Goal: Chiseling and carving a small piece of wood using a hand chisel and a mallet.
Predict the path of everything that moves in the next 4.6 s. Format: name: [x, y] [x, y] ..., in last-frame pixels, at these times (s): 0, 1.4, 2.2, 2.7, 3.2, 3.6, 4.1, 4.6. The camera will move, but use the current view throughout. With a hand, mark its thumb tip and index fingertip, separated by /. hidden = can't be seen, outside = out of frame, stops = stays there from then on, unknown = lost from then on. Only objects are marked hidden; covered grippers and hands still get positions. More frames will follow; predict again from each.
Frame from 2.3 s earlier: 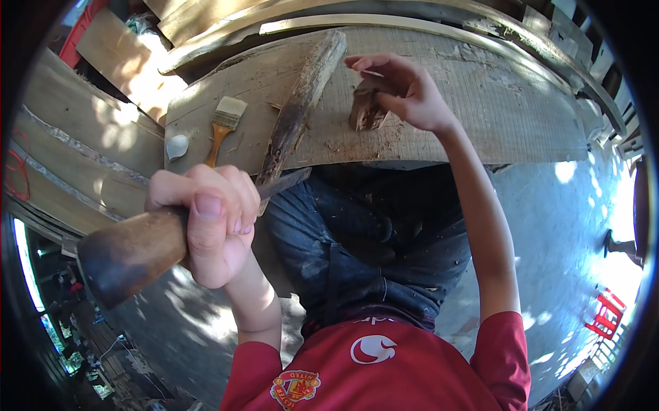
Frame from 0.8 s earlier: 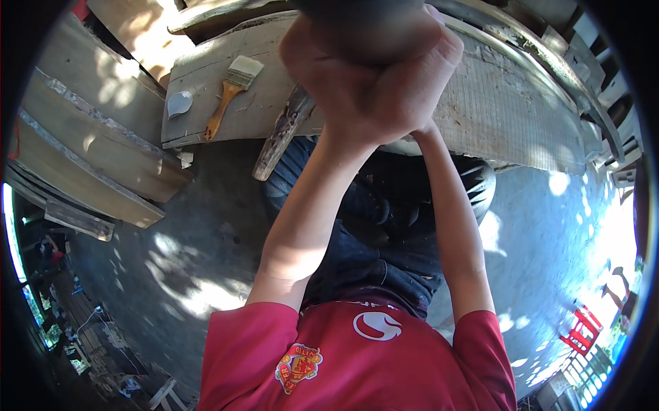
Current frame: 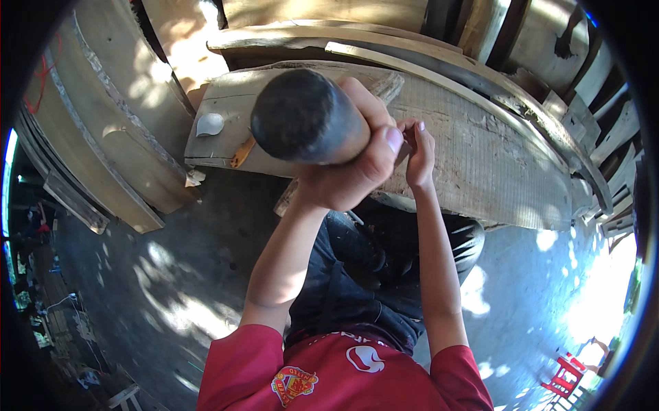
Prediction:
wooden-handled chisel: [324, 123] [402, 88] [388, 84] [241, 124] [339, 206] [326, 173] [310, 166] [234, 228]
small carved wood block: [403, 149] hidden hidden [384, 161] [396, 166] [402, 165] [401, 170] [402, 170]
left hand: [390, 134]/[377, 131] [432, 127]/[413, 131] [421, 113]/[401, 125] [329, 123]/[302, 127] [420, 202]/[395, 198] [410, 164]/[384, 166] [405, 171]/[382, 161] [287, 205]/[273, 202]
right hand: [421, 124]/[397, 129] [432, 126]/[403, 126] [413, 119]/[386, 128] [415, 124]/[385, 141] [439, 141]/[402, 156] [429, 138]/[391, 154] [430, 139]/[392, 154] [396, 190]/[418, 181]

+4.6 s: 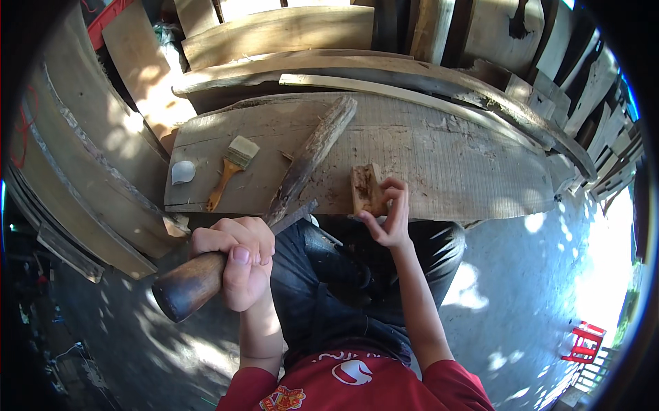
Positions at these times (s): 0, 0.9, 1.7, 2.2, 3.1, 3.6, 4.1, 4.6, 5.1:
wooden-handled chisel: [206, 273] [334, 151] [269, 145] [297, 162] [195, 210] [291, 201] [198, 226] [280, 177] [194, 155]
left hand: [246, 249]/[236, 247] [374, 150]/[363, 151] [311, 132]/[311, 143] [362, 146]/[345, 150] [238, 175]/[242, 187] [255, 174]/[262, 193] [244, 184]/[248, 191] [241, 153]/[249, 172] [30, 202]/[66, 223]
right hand: [364, 210]/[386, 197] [373, 196]/[383, 174] [376, 198]/[384, 174] [380, 192]/[383, 173] [380, 191]/[380, 174] [387, 190]/[388, 174] stops

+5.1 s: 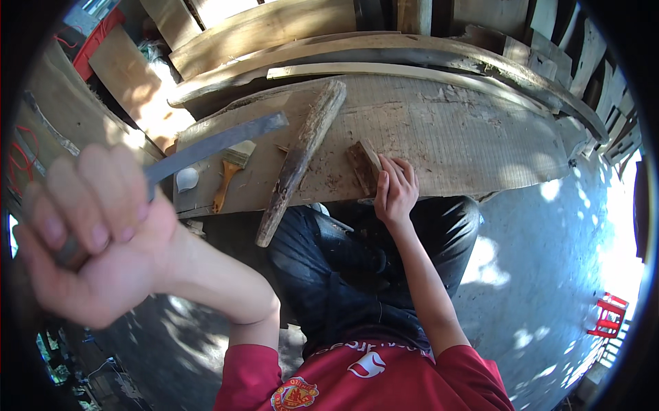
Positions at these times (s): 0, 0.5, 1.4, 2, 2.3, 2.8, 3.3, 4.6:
wooden-handled chisel: [154, 173] [272, 161] [276, 154] [301, 129] [353, 137] [333, 138] [315, 149] hidden
rough wooden club mallet: [299, 156] [299, 156] [299, 156] [299, 156] [299, 156] [291, 166] [298, 164] [301, 130]
left hand: [34, 237]/[63, 247] [252, 140]/[257, 161] [269, 129]/[270, 150] [340, 148]/[329, 153] [350, 155]/[337, 127] [304, 197]/[281, 187] [304, 204]/[287, 193] [233, 282]/[198, 230]
right hand: [385, 171]/[384, 156] [383, 173]/[385, 157] [386, 172]/[389, 157] [389, 197]/[363, 89] [364, 60]/[394, 61] [340, 89]/[369, 90] [324, 136]/[351, 116] [323, 104]/[329, 95]

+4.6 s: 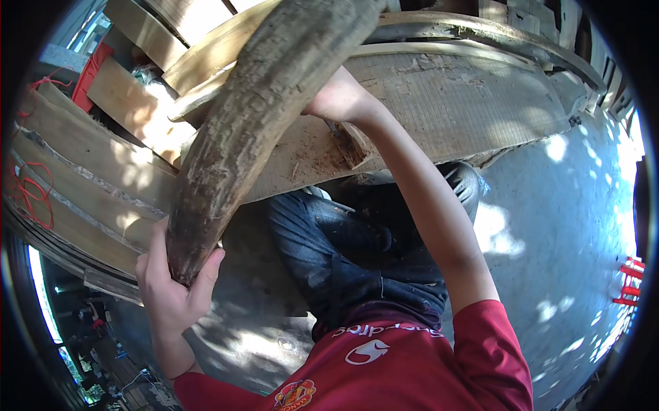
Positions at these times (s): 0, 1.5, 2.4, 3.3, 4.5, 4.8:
wooden-handled chisel: hidden [299, 221] hidden [301, 224] [210, 137] [291, 162]
rough wooden club mallet: [247, 118] [299, 118] stops
small carved wood block: [350, 145] [356, 131] [364, 136] [356, 143] [327, 124] [352, 131]
left hand: [214, 257]/[182, 215] [326, 187]/[320, 191] [326, 215]/[311, 221] [329, 208]/[318, 215] [249, 123]/[279, 135] [338, 136]/[332, 140]
right hand: [263, 93]/[270, 84] [340, 205]/[346, 141] [352, 143]/[340, 127] [336, 149]/[334, 134] [346, 89]/[316, 112] [330, 90]/[310, 130]

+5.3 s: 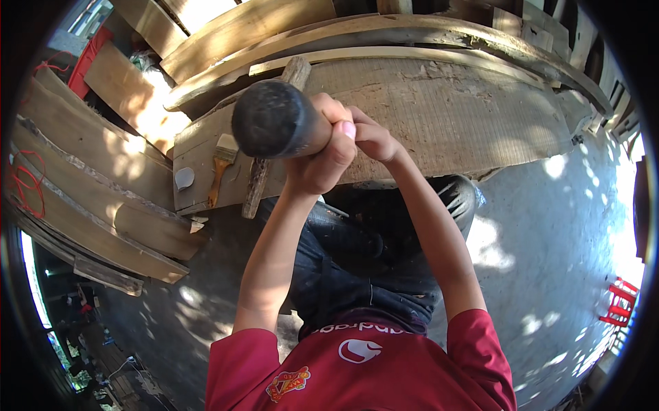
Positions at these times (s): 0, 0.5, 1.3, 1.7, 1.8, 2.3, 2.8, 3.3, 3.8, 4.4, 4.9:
wooden-handled chisel: [293, 125] [280, 129] [201, 91] [249, 100] [243, 105] [261, 120] [292, 113] [313, 92] [293, 103] [274, 110] [272, 108]
rough wooden club mallet: [263, 166] [263, 166] [263, 166] [263, 166] [263, 166] [263, 166] [263, 166] [282, 123] [149, 172] [146, 188] [102, 214]
small carved wood block: [352, 149] [348, 149] [323, 133] [324, 143] [326, 144] [324, 147] [321, 150] stops
left hand: [350, 129]/[342, 134] [325, 108]/[319, 109] [236, 51]/[226, 70] [293, 81]/[277, 92] [287, 87]/[270, 97] [300, 105]/[287, 116] [277, 139]/[265, 98] [288, 149]/[266, 142] [176, 207]/[165, 180] [160, 303]/[109, 249] [136, 292]/[99, 237]
right hand: [343, 124]/[316, 133] [331, 142]/[307, 122] [305, 153]/[331, 121] [305, 169]/[309, 123] [310, 167]/[310, 126] [303, 153]/[293, 149] [277, 153]/[287, 156] [285, 151]/[298, 146] [288, 156]/[302, 147] [270, 159]/[285, 147] [271, 159]/[287, 148]

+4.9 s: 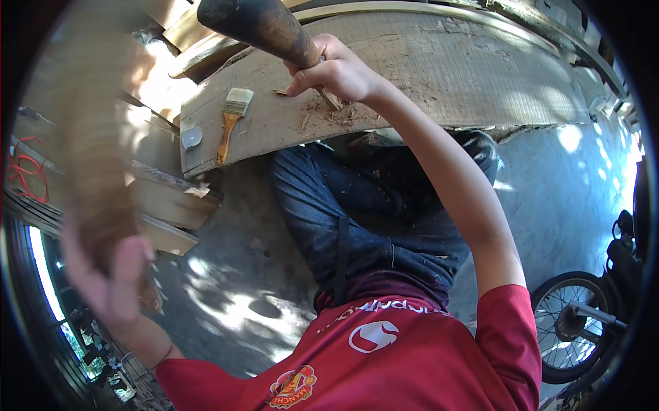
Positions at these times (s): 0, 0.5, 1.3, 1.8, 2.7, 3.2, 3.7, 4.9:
wooden-handled chisel: [288, 41] [292, 35] [322, 46] [313, 38] [266, 171] [276, 155] [301, 82] [335, 67]
rough wooden club mallet: [95, 154] [44, 171] [41, 191] [83, 149] [82, 135] [106, 94] [174, 133] [290, 191]
small carved wood block: [329, 99] [329, 99] [329, 99] [329, 99] [329, 99] [329, 99] hidden [349, 81]
left hand: [127, 242]/[91, 185] [76, 238]/[58, 178] [62, 227]/[56, 176] [111, 216]/[93, 173] [132, 245]/[109, 201] [146, 221]/[110, 180] [200, 232]/[163, 192] [301, 232]/[282, 216]
right hand: [287, 94]/[305, 82] [285, 86]/[307, 76] [301, 78]/[329, 76] [291, 80]/[323, 71] [291, 163]/[303, 146] [291, 150]/[306, 134] [321, 102]/[320, 90] [349, 77]/[351, 67]

